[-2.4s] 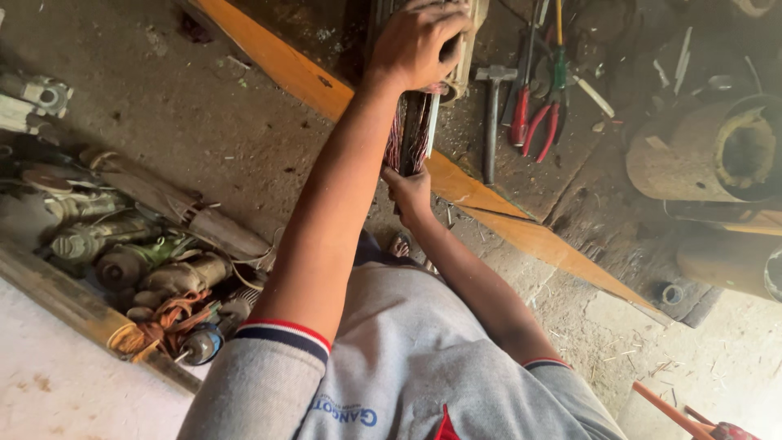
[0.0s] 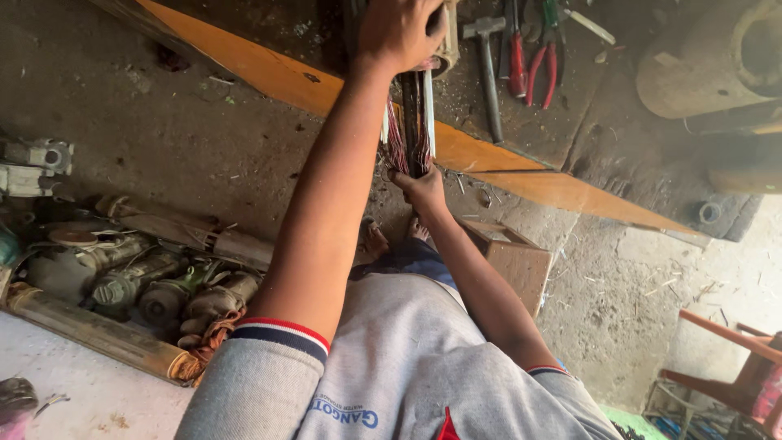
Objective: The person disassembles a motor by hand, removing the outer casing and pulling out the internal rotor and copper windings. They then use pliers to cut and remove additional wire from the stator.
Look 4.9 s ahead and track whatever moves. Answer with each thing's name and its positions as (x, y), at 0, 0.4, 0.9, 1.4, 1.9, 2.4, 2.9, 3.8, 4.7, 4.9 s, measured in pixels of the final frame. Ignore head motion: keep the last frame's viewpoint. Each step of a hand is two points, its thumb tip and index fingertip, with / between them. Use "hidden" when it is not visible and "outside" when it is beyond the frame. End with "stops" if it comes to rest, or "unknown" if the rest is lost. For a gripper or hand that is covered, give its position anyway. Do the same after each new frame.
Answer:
copper winding bundle with white insulation strips: (411, 132) (410, 133) (412, 134) (415, 138) (406, 143) (409, 157) (421, 159) (453, 212) (616, 60) (574, 2)
long forked steel rod: (411, 116) (410, 117) (410, 118) (413, 125) (407, 133) (415, 148) stops
right hand: (392, 176)/(405, 169) (393, 177)/(403, 172) (393, 181)/(405, 174) (393, 183)/(405, 175) (400, 180)/(402, 171) (409, 134)/(407, 138) (424, 148)/(417, 152) (452, 206)/(449, 213) (623, 55)/(623, 66) (578, 3)/outside

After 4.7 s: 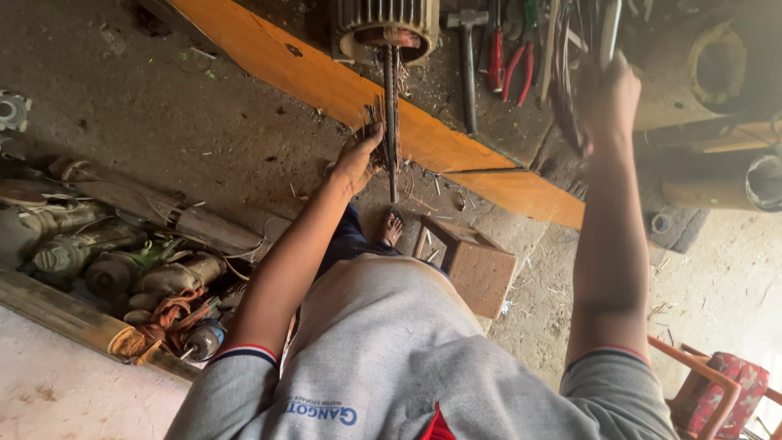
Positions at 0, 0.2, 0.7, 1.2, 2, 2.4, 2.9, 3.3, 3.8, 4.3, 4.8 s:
copper winding bundle with white insulation strips: (586, 61) (552, 1) (523, 49) stops
frayed bundle of copper wire: (376, 132) (374, 136) (369, 143) (364, 149) (360, 158) (355, 175) stops
long forked steel rod: (392, 120) (392, 120) (392, 120) (388, 120) (380, 117) (375, 119) (376, 120) (364, 113) (375, 113) (368, 106) (371, 102)
left hand: (380, 129)/(388, 133) (379, 132)/(386, 136) (373, 133)/(382, 132) (362, 141)/(355, 134) (342, 142)/(351, 143) (335, 168)/(348, 167) (331, 159)/(347, 153) (308, 149)/(323, 171) (319, 153)/(331, 173) (313, 158)/(327, 179) (313, 155)/(327, 174)
right hand: (594, 59)/(593, 71) (558, 6)/outside (461, 86)/(468, 74) (401, 157)/(385, 158) (392, 169)/(385, 161) (395, 178)/(384, 182) (389, 177)/(379, 183) (386, 172)/(374, 181) (370, 175)/(382, 186) (364, 170)/(372, 176) (379, 166)/(382, 181)

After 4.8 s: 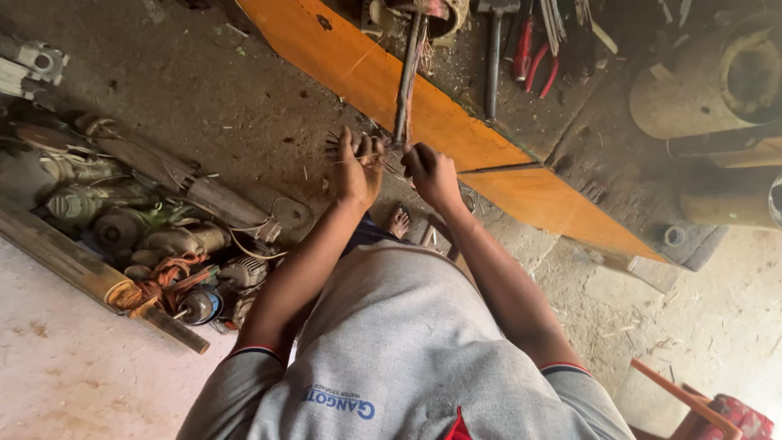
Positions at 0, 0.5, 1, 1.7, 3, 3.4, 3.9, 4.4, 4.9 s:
frayed bundle of copper wire: (380, 150) (393, 141) (405, 138) (398, 146) (406, 146) (412, 143) (408, 141) (397, 140) (408, 147)
long forked steel rod: (407, 81) (403, 57) hidden hidden hidden hidden hidden hidden hidden
left hand: (342, 128)/(354, 148) (368, 143)/(384, 163) (386, 147)/(391, 171) (352, 125)/(357, 151) (360, 121)/(363, 146) (364, 119)/(370, 143) (359, 117)/(362, 142) (345, 109)/(350, 135) (355, 123)/(361, 149)
right hand: (407, 146)/(407, 163) (410, 132)/(403, 129) (415, 83)/(410, 92) (408, 166)/(396, 159) (497, 136)/(481, 144) (552, 193)/(530, 201) (435, 180)/(441, 171) (700, 318)/(683, 322) (632, 31)/(642, 17)

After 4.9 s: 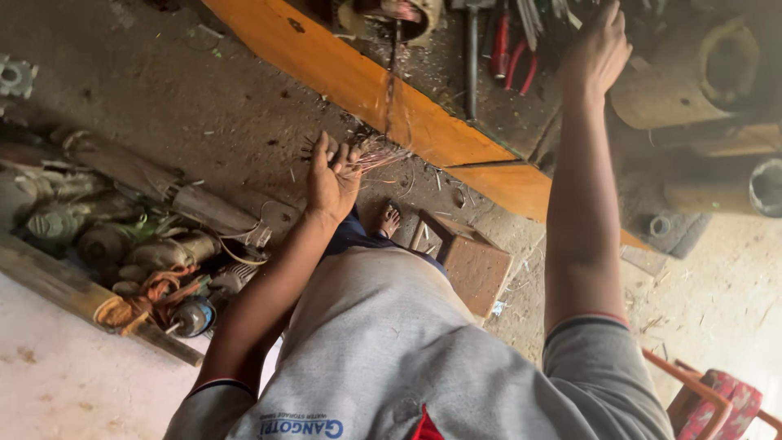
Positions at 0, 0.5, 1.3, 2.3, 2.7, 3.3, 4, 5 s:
frayed bundle of copper wire: (376, 153) (383, 152) (401, 144) (434, 120) (359, 96) (383, 120) (392, 125) (422, 100)
left hand: (321, 132)/(328, 157) (333, 136)/(337, 167) (300, 116)/(345, 120) (393, 30)/(388, 50) (407, 39)/(403, 57) (395, 23)/(412, 37) (400, 45)/(409, 56) (338, 48)/(380, 57)
right hand: (596, 20)/(605, 6) (441, 88)/(449, 73) (413, 117)/(398, 121) (429, 101)/(427, 110) (354, 120)/(354, 118) (386, 103)/(382, 118) (394, 102)/(389, 117) (411, 43)/(413, 55)

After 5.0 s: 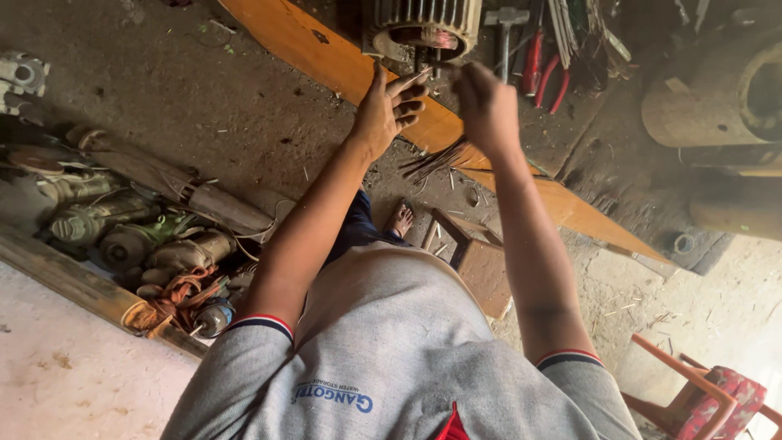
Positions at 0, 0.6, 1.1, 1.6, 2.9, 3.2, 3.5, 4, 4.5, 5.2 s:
frayed bundle of copper wire: (464, 128) (484, 104) (428, 124) (495, 100) (388, 26) (398, 27) (400, 28) (396, 28) (394, 28) (396, 39)
long forked steel rod: (426, 59) (433, 59) (447, 60) (444, 57) (415, 47) stops
left hand: (378, 70)/(418, 80) (454, 72)/(427, 49) (452, 69)/(442, 43) (431, 62)/(437, 48) (386, 37)/(390, 68) (395, 40)/(403, 60) (397, 35)/(404, 57) (392, 37)/(394, 63) (389, 37)/(399, 59) (392, 48)/(393, 82)
right hand: (458, 73)/(458, 84) (495, 70)/(482, 79) (426, 96)/(412, 113) (441, 69)/(438, 83) outside outside outside unknown

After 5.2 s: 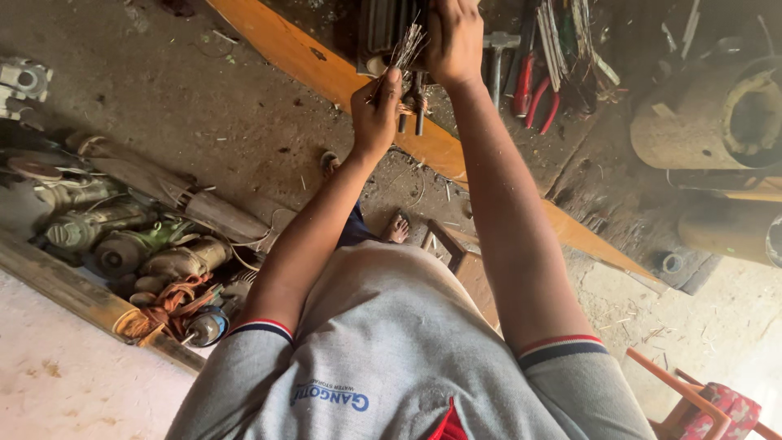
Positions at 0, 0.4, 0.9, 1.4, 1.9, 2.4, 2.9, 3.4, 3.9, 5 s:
frayed bundle of copper wire: (398, 67) (399, 69) (394, 68) (394, 67) (391, 94) (395, 90) (383, 118) (401, 176) (403, 201) (438, 195)
long forked steel rod: (419, 104) (419, 104) (419, 104) (419, 104) (419, 104) (419, 104) (419, 104) (456, 176) (460, 207) (486, 243)
left hand: (395, 76)/(395, 108) (395, 78)/(404, 96) (390, 75)/(391, 106) (389, 74)/(389, 107) (390, 94)/(389, 125) (390, 97)/(392, 127) (378, 112)/(375, 142) (391, 182)/(386, 203) (365, 207)/(371, 222) (424, 258)/(416, 219)
right hand: (437, 12)/(435, 4) (434, 13)/(432, 3) (430, 13)/(430, 5) (430, 14)/(430, 6) (431, 15)/(427, 7) (435, 13)/(434, 9) (434, 144)/(396, 147) (422, 183)/(415, 187) (433, 190)/(425, 188) (439, 205)/(427, 196)

